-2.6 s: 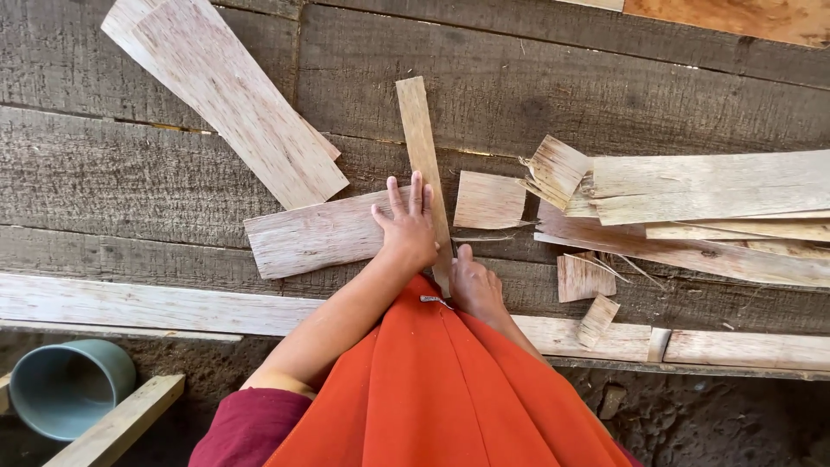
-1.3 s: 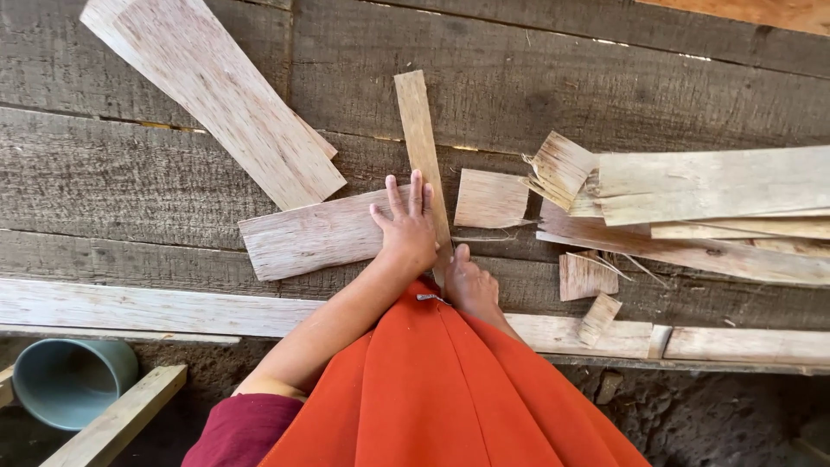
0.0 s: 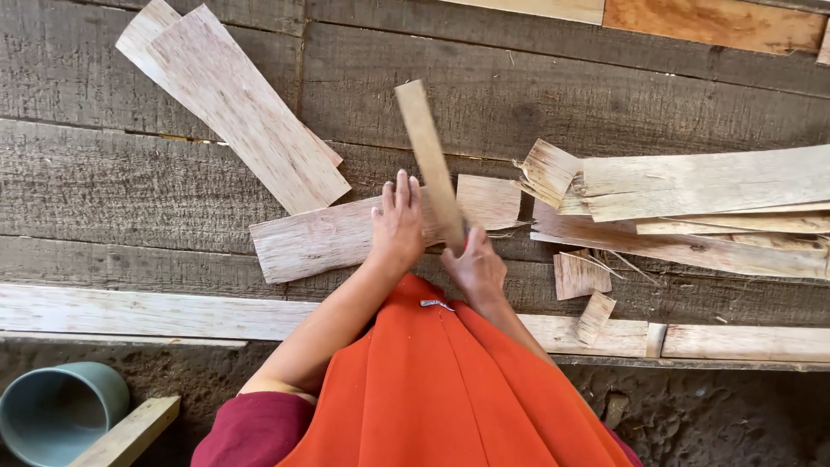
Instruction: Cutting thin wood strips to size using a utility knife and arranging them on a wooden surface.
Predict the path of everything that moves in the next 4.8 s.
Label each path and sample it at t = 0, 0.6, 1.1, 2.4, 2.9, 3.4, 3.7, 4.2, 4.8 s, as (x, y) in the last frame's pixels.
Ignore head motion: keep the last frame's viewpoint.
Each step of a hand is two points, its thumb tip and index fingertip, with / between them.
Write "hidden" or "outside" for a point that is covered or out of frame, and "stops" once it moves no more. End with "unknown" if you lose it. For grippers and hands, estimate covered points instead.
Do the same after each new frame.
narrow wooden straightedge: (432, 166) (456, 169) (456, 169) (458, 181) (438, 169) (433, 171) (445, 177) (427, 188) (427, 188)
red utility knife: hidden (473, 247) (484, 262) (516, 215) (533, 205) (513, 225) (520, 255) (598, 285) (620, 251)
medium rectangular veneer piece: (337, 236) (360, 201) (407, 158) (317, 175) stops
small square veneer offcut: (489, 201) (489, 201) (489, 201) (489, 201) (489, 201) (458, 209) (464, 230) (550, 268) hidden
frayed veneer offcut: (549, 173) (549, 173) (549, 173) (549, 173) (545, 162) (471, 192) (478, 209) (546, 254) (543, 265)
long cracked veneer strip: (713, 183) (713, 183) (713, 183) (713, 183) (713, 183) (713, 183) (713, 183) (713, 183) (732, 179)
left hand: (420, 235)/(411, 182) (440, 209)/(444, 178) (406, 201)/(391, 196) (462, 208)/(440, 186) (429, 186)/(425, 179) (428, 191)/(426, 183) (434, 199)/(436, 193) (513, 226)/(515, 209) (604, 205)/(610, 219)
right hand: (446, 253)/(469, 241) (450, 224)/(462, 220) (471, 233)/(485, 232) (490, 220)/(514, 218) (521, 199)/(538, 188) (491, 216)/(502, 210) (499, 230)/(519, 215) (582, 275)/(588, 262) (604, 248)/(604, 243)

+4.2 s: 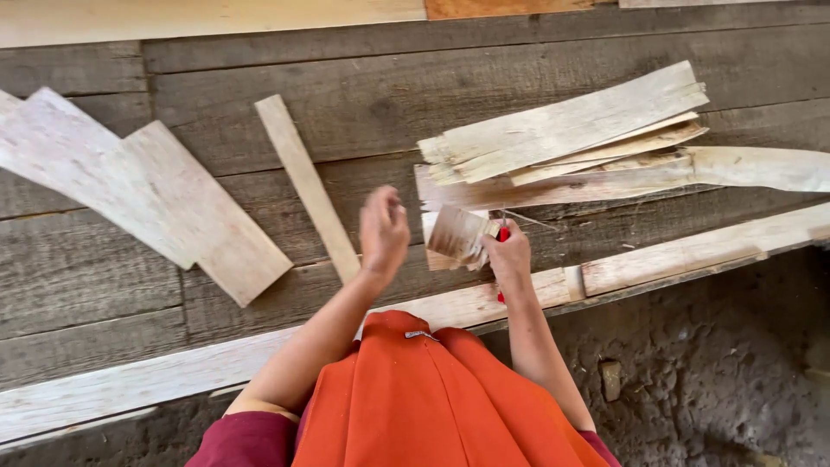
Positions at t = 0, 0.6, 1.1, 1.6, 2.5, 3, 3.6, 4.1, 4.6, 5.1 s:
red utility knife: (502, 246) (515, 211) (517, 206) (500, 225) (528, 200) (511, 183) (515, 206) (443, 259) (396, 253) (355, 251)
long cracked veneer strip: (565, 123) (583, 116) (572, 127) (501, 122) (505, 113) (533, 106) (492, 142) (435, 160) (366, 173) (301, 183)
long veneer strip with dark knot: hidden hidden hidden (580, 138) (593, 121) (619, 110) (573, 122) stops
bunch of narrow veneer strips: (610, 152) (610, 152) (610, 152) (610, 152) (622, 138) (644, 141) stops
long warped brownish veneer strip: (642, 174) (642, 174) (642, 174) (633, 180) (671, 159) stops
left hand: (400, 212)/(396, 195) (482, 172)/(494, 183) (428, 166)/(443, 182) (418, 200)/(398, 194) (460, 155)/(467, 174) (447, 155)/(444, 171) (355, 174)/(356, 186) (336, 192)/(344, 203) (241, 220)/(260, 225) (231, 217)/(240, 225)
right hand: (484, 241)/(488, 228) (498, 211)/(499, 208) (521, 174)/(522, 169) (485, 207)/(486, 197) (515, 184)/(516, 179) (496, 177)/(498, 166) (512, 169)/(523, 176) (432, 275)/(425, 258) (365, 248)/(370, 241) (332, 257)/(344, 250)

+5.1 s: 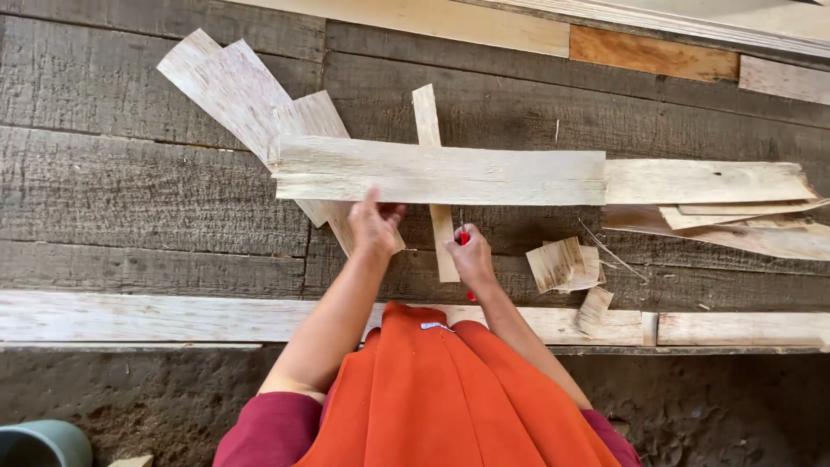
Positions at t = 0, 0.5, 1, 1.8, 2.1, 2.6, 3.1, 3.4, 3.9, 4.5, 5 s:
narrow wooden straightedge: (438, 211) (496, 161) (529, 150) (529, 170) (497, 163) (538, 128) (554, 156) (486, 175) (465, 183) (464, 183) (465, 191)
red utility knife: (464, 246) (487, 256) (520, 235) (509, 238) (492, 236) (510, 229) (525, 235) (492, 252) (475, 266) (474, 265) (493, 247)
long cracked veneer strip: (440, 173) (401, 179) (350, 179) (411, 200) (374, 204) stops
left hand: (369, 187)/(367, 197) (374, 198)/(367, 200) (339, 201)/(331, 203) (444, 226)/(453, 172) (420, 248)/(418, 176) (450, 214)/(448, 216) (453, 217)/(452, 185) (455, 217)/(454, 182) (462, 229)/(459, 188) stops
right hand: (443, 247)/(452, 243) (474, 238)/(479, 237) (504, 218)/(514, 217) (486, 228)/(509, 221) (470, 230)/(491, 220) (487, 217)/(515, 200) (500, 222)/(524, 218) (464, 235)/(493, 214) (455, 252)/(479, 231) (455, 255)/(475, 232) (479, 240)/(489, 225)

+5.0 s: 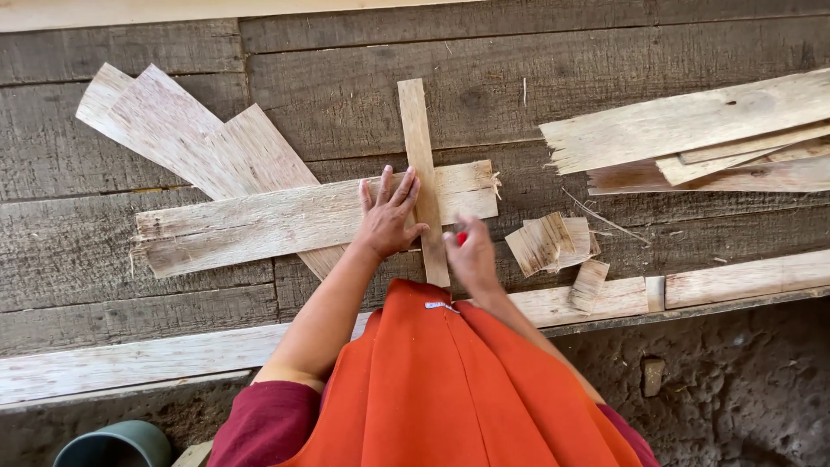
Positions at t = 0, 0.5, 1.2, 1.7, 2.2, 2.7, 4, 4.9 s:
red utility knife: (462, 240) (479, 235) (479, 219) (437, 224) (453, 217) (482, 210) hidden (455, 241)
left hand: (428, 230)/(419, 181) (429, 231)/(421, 181) (417, 242)/(419, 184) (407, 224)/(422, 181) (414, 242)/(421, 184) (415, 243)/(416, 186) (412, 238)/(419, 184) (410, 235)/(420, 183)
right hand: (444, 236)/(456, 216) (471, 227)/(476, 208) (466, 200)/(467, 202) (420, 251)/(441, 210) (429, 222)/(446, 205) (477, 189)/(483, 191) (436, 223)/(440, 220) (435, 190)/(442, 187)

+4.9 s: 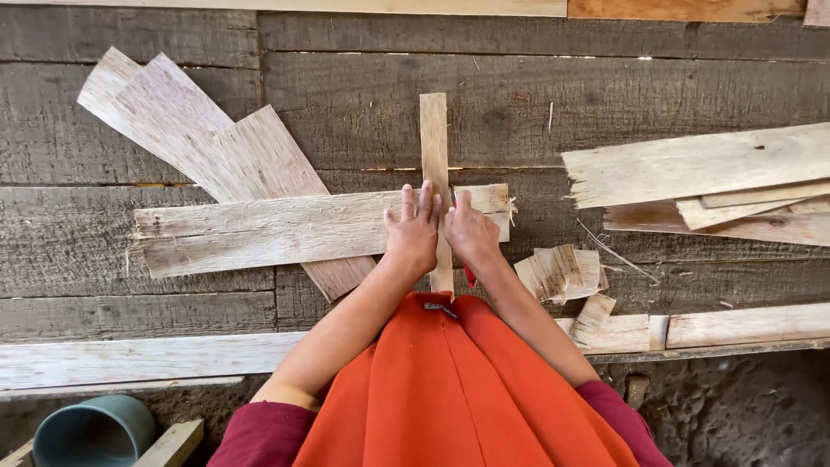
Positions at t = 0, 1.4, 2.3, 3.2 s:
red utility knife: (467, 266) (470, 262) (468, 302) (467, 263)
right hand: (452, 211)/(459, 208) (457, 217)/(464, 215) (456, 264)/(460, 261) (447, 215)/(454, 210)

